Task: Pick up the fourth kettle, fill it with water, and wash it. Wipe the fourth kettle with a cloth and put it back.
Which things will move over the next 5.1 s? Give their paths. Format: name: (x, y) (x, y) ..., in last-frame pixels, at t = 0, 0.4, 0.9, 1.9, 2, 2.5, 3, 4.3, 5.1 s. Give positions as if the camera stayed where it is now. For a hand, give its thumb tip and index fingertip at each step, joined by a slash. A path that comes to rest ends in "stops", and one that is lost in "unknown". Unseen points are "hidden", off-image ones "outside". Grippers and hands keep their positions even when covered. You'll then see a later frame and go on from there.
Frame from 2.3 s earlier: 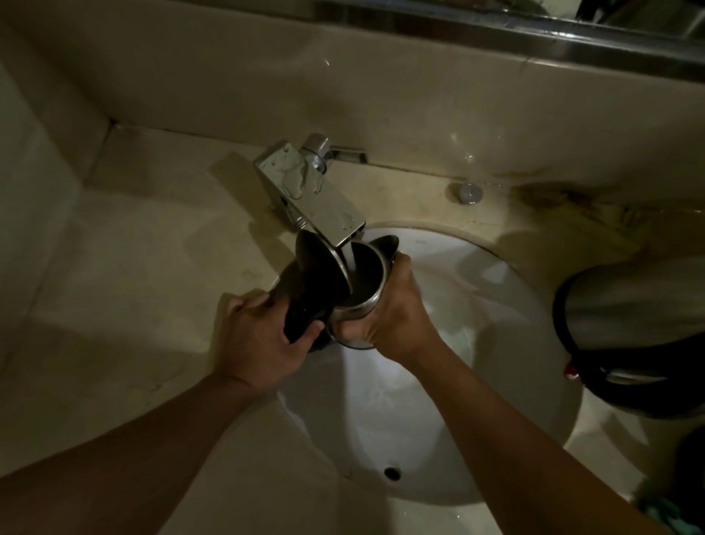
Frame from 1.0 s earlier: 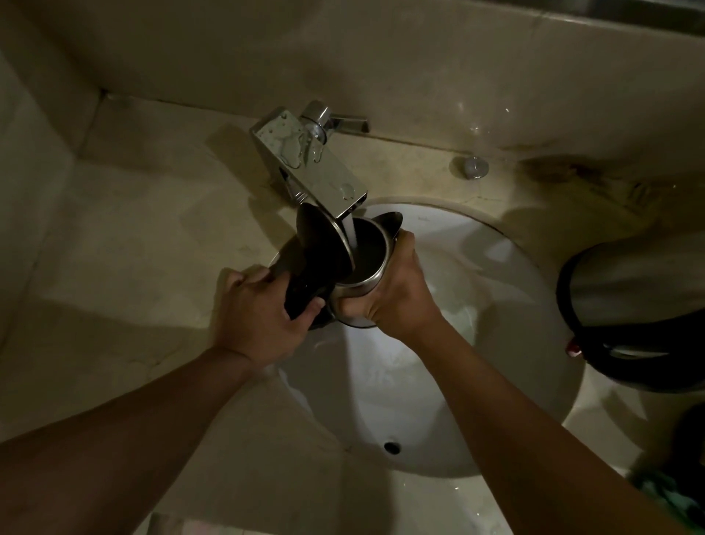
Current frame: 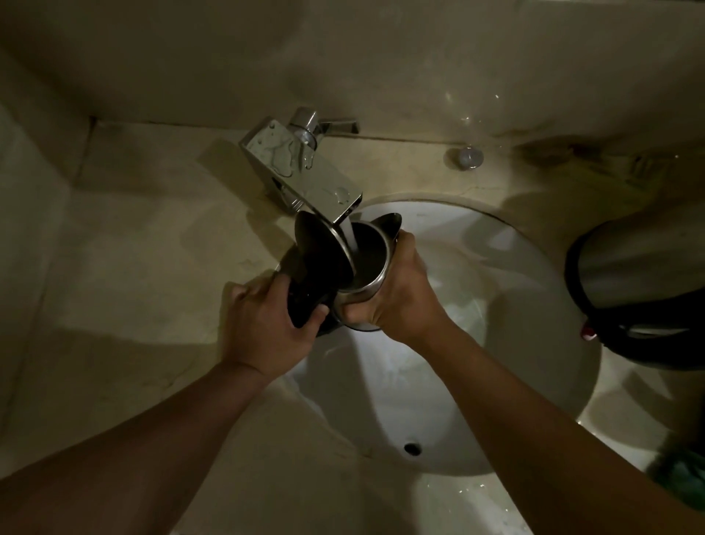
steel kettle with black lid and handle: (347, 272) (348, 272) (347, 272) (351, 274) (350, 273) (352, 275) (357, 275) (380, 310) (308, 403)
green cloth: (681, 477) (681, 477) (681, 477) (681, 477) (681, 477) (681, 477) hidden outside outside
left hand: (320, 307)/(291, 297) (321, 307)/(293, 297) (322, 307)/(294, 299) (322, 309)/(296, 300) (322, 307)/(297, 299) (320, 305)/(293, 302) (317, 304)/(291, 299) (343, 354)/(335, 342) (294, 441)/(281, 453)
right hand: (335, 307)/(377, 238) (337, 310)/(378, 240) (336, 310)/(377, 240) (340, 315)/(383, 243) (339, 315)/(383, 242) (348, 303)/(381, 246) (308, 155)/(347, 103) (676, 528)/outside outside/(614, 488)

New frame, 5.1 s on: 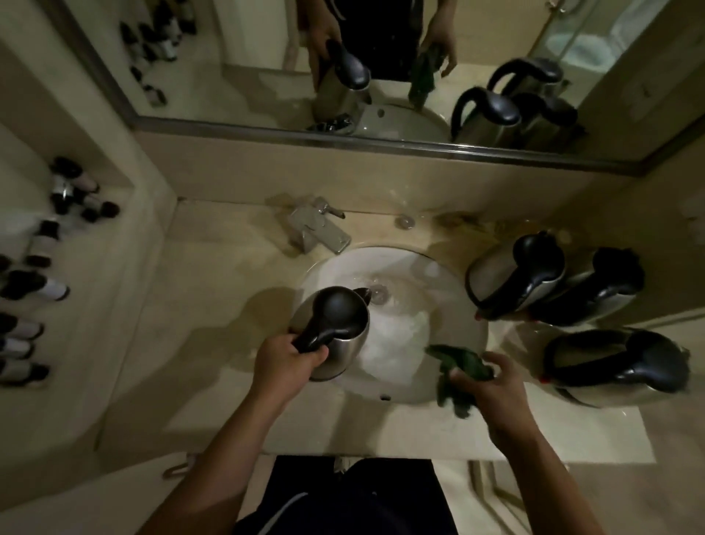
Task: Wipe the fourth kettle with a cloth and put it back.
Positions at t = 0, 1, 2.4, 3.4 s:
steel kettle with black lid and handle: (333, 330) (322, 335) (314, 276) (287, 282)
green cloth: (458, 375) (339, 334) (366, 290) (328, 223)
left hand: (326, 350)/(321, 352) (324, 359)/(318, 362) (319, 308)/(323, 316) (306, 312)/(322, 286)
right hand: (454, 373)/(470, 359) (336, 297)/(344, 295) (381, 233)/(372, 198) (314, 271)/(309, 207)

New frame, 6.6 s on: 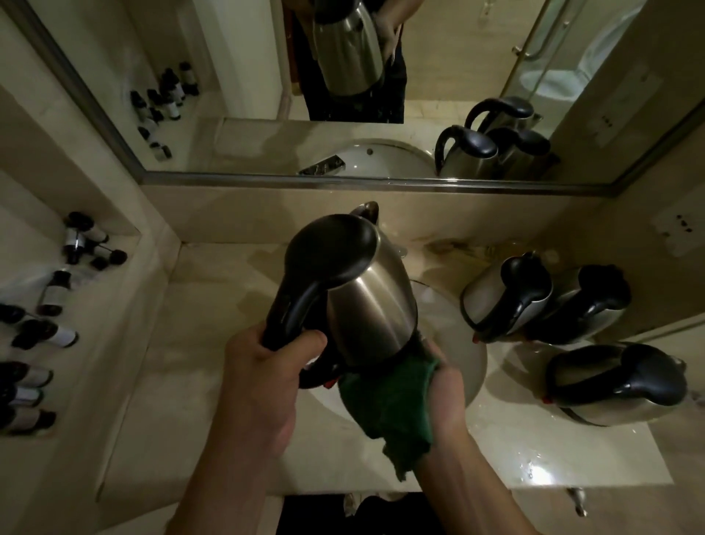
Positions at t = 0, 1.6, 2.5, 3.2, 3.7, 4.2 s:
steel kettle with black lid and handle: (350, 292) (408, 361) (529, 380) (541, 363) (542, 361) (593, 356)
green cloth: (394, 406) hidden (568, 451) (570, 446) (555, 413) (609, 439)
left hand: (331, 334)/(329, 345) (344, 381)/(341, 375) (504, 395)/(506, 381) (519, 394)/(512, 383) (518, 392)/(512, 384) (553, 371)/(533, 346)
right hand: (419, 342)/(403, 335) (426, 333)/(423, 340) (582, 438)/(562, 403) (568, 448)/(557, 410) (564, 420)/(560, 423) (593, 386)/(598, 376)

